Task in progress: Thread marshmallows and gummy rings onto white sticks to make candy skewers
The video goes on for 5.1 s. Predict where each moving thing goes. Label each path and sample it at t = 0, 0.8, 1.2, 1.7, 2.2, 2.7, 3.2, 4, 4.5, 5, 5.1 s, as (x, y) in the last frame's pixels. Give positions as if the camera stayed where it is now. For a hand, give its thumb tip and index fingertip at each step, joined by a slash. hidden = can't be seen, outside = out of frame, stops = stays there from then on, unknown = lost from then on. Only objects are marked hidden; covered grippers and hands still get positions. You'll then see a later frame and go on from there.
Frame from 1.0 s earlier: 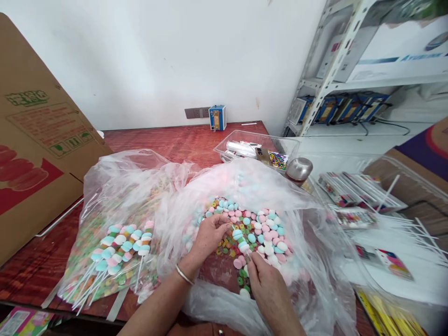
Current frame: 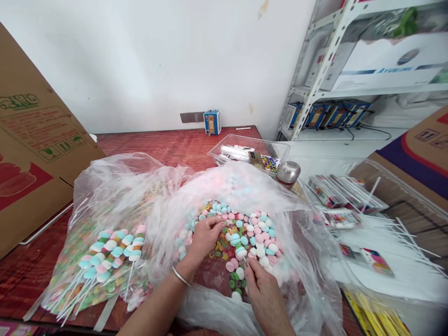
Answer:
blue marshmallow skewer: (239, 249) (241, 252) (238, 256) (247, 252) (249, 252) (255, 244) (268, 234) (265, 235) (257, 260) stops
green gummy ring: (225, 224) (233, 237) (236, 237) (241, 237) (242, 236) (250, 229) (265, 215) (261, 217) (249, 240) stops
blue and white marshmallow: hidden hidden hidden hidden hidden (228, 220) (253, 243) (248, 240) (240, 228) stops
left hand: (225, 223)/(227, 224) (234, 227)/(239, 235) (233, 237)/(238, 244) (222, 213)/(226, 210) (223, 219)/(227, 216) (223, 224)/(227, 222) (252, 243)/(250, 233) (256, 243)/(253, 232) (243, 234)/(242, 220) (239, 234)/(240, 220) (238, 234)/(240, 221)
right hand: (245, 263)/(242, 276) (250, 269)/(243, 264) (241, 265)/(236, 253) (251, 262)/(246, 270) (252, 263)/(246, 269) (254, 256)/(250, 263) (257, 245)/(254, 237) (262, 249)/(255, 245) (260, 275)/(254, 284) (259, 276)/(251, 279) (258, 275)/(251, 279)

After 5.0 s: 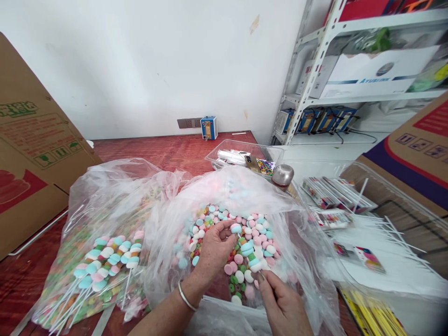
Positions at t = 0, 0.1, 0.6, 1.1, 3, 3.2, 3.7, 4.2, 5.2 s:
blue marshmallow skewer: (253, 260) (252, 260) (249, 259) (241, 257) hidden (95, 256) stops
green gummy ring: (244, 242) (244, 242) (243, 240) (235, 239) hidden hidden hidden hidden hidden
bunch of white sticks: hidden hidden hidden hidden (233, 310) (223, 306) (231, 309) (228, 311) (215, 309)
white stick: hidden hidden hidden hidden hidden hidden (232, 280) (227, 278) (226, 294)
left hand: (238, 235)/(237, 222) (236, 236)/(237, 224) (238, 239)/(240, 228) (233, 221)/(233, 227) (118, 236)/(116, 234) (128, 247)/(131, 236) (218, 318)/(219, 317) (213, 289)/(211, 303) (202, 287)/(202, 276)
right hand: (257, 277)/(250, 280) (257, 276)/(250, 280) (252, 274)/(245, 284) (245, 269)/(237, 274) outside (252, 317)/(245, 314) (252, 316)/(242, 298) (241, 326)/(238, 303) (228, 296)/(225, 303)

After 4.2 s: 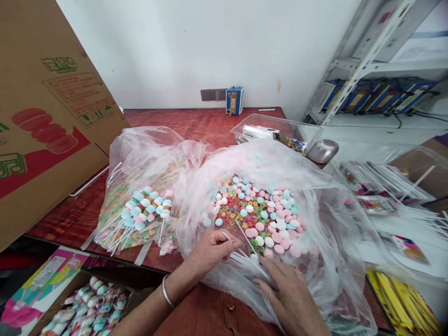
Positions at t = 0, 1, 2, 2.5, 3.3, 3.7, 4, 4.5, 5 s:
bunch of white sticks: (249, 264) (237, 260) (263, 265) stops
white stick: (247, 240) (248, 250) (308, 249) (298, 255) (304, 258) (306, 253) (305, 248) (273, 242) (275, 245)
pink marshmallow: hidden hidden hidden hidden (277, 238) (283, 243) (281, 241) (264, 219) (265, 223)
left hand: (240, 243)/(236, 254) (228, 241)/(226, 233) (250, 234)/(254, 238) (246, 221)/(246, 222) (273, 240)/(277, 238) (283, 250)/(283, 242) (292, 251)/(281, 234) (273, 227)/(265, 218) (271, 229)/(266, 224)
right hand: (259, 278)/(256, 260) (251, 252)/(248, 257) (308, 249)/(295, 244) (297, 258)/(285, 257) (302, 261)/(294, 267) (289, 248)/(286, 243) (287, 243)/(282, 241) (281, 265)/(268, 245) (279, 256)/(264, 248)

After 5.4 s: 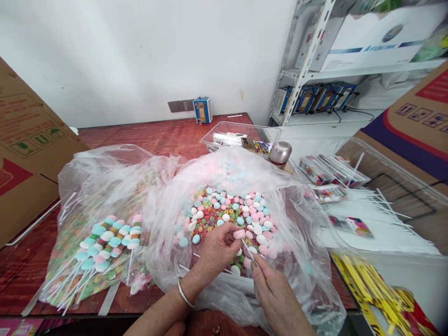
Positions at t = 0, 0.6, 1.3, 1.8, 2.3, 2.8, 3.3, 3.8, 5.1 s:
white stick: (249, 252) (248, 239) (235, 236) (235, 244) (238, 240) (238, 239) (262, 255) hidden (277, 246)
pink marshmallow: (239, 234) (248, 239) (235, 236) (233, 239) (236, 236) (236, 237) (260, 250) hidden (276, 234)
red gummy ring: hidden (206, 220) (211, 215) (227, 234) (234, 231) (234, 232) (257, 245) hidden (275, 227)
orange gummy ring: hidden hidden hidden hidden (215, 206) (227, 222) (255, 242) hidden (275, 224)
pink and white marshmallow: hidden hidden hidden hidden hidden hidden hidden (253, 226) (261, 244)
left hand: (243, 240)/(245, 235) (205, 225)/(212, 220) (212, 213)/(212, 214) (226, 231)/(226, 230) (216, 209)/(216, 206) (228, 224)/(226, 221) (251, 243)/(258, 242) (251, 227)/(255, 226) (270, 251)/(264, 242)
right hand: (252, 261)/(240, 262) (252, 248)/(248, 251) (241, 248)/(235, 248) (239, 250)/(234, 255) (243, 247)/(239, 255) (245, 253)/(237, 258) (260, 256)/(251, 260) unknown

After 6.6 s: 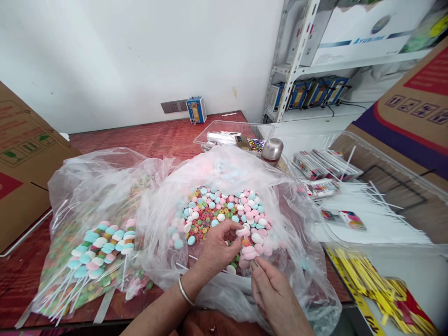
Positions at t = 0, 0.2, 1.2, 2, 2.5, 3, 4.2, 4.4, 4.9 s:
white stick: (253, 260) (252, 260) (247, 263) (245, 251) (242, 251) stops
pink marshmallow: (249, 253) (248, 253) (244, 256) (242, 245) (239, 245) stops
red gummy ring: (247, 245) (246, 245) (242, 251) (240, 240) (237, 240) stops
orange gummy ring: (246, 242) (245, 242) hidden (238, 238) (235, 237) (237, 235) (231, 235) (234, 237) (235, 236)
pink and white marshmallow: (243, 232) (243, 237) (235, 245) (235, 232) (232, 233) stops
yellow-green gummy ring: hidden hidden hidden hidden hidden (207, 203) (219, 216) (222, 221) (225, 225)
left hand: (242, 238)/(244, 232) (243, 242)/(244, 236) (237, 234)/(242, 245) (200, 213)/(203, 214) (198, 206)/(201, 207) (206, 207)/(210, 206) (220, 217)/(218, 214) (224, 222)/(222, 219) (223, 216)/(236, 223)
right hand: (249, 261)/(243, 271) (247, 260)/(242, 271) (243, 266)/(239, 264) (241, 251)/(241, 264) (238, 253)/(238, 265) (239, 250)/(238, 261) (239, 249)/(236, 260) (240, 251)/(239, 263) (242, 255)/(236, 261)

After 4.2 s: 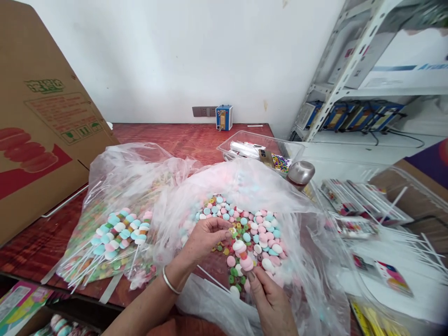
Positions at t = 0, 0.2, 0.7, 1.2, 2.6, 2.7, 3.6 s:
white stick: (250, 271) (252, 274) (251, 274) (254, 263) (266, 269) (269, 270) (272, 275)
pink marshmallow: (246, 263) (248, 266) (248, 265) (253, 256) (265, 260) (268, 260) (270, 265)
red gummy ring: (244, 257) (246, 259) (246, 258) (252, 250) (264, 253) (267, 254) (270, 258)
orange gummy ring: (242, 254) (244, 257) (245, 256) (251, 247) (263, 251) (266, 252) (269, 255)
pink and white marshmallow: (239, 247) (241, 249) (242, 250) (249, 240) (262, 244) (266, 245) (268, 248)
yellow-green gummy ring: (233, 231) (235, 237) (238, 242) (248, 234) (261, 238) (265, 238) (267, 241)
blue marshmallow: hidden hidden hidden hidden (229, 240) (233, 250) (238, 256)
left hand: (234, 232)/(232, 228) (237, 238)/(236, 234) (238, 233)/(250, 243) (232, 215)/(239, 214) (230, 240)/(231, 236) (236, 251)/(237, 248) (242, 260)/(240, 250)
right hand: (249, 272)/(243, 283) (250, 275)/(245, 287) (250, 280)/(242, 284) (255, 261)/(248, 268) (264, 268)/(258, 273) (268, 270)/(262, 273) (259, 271)/(257, 274)

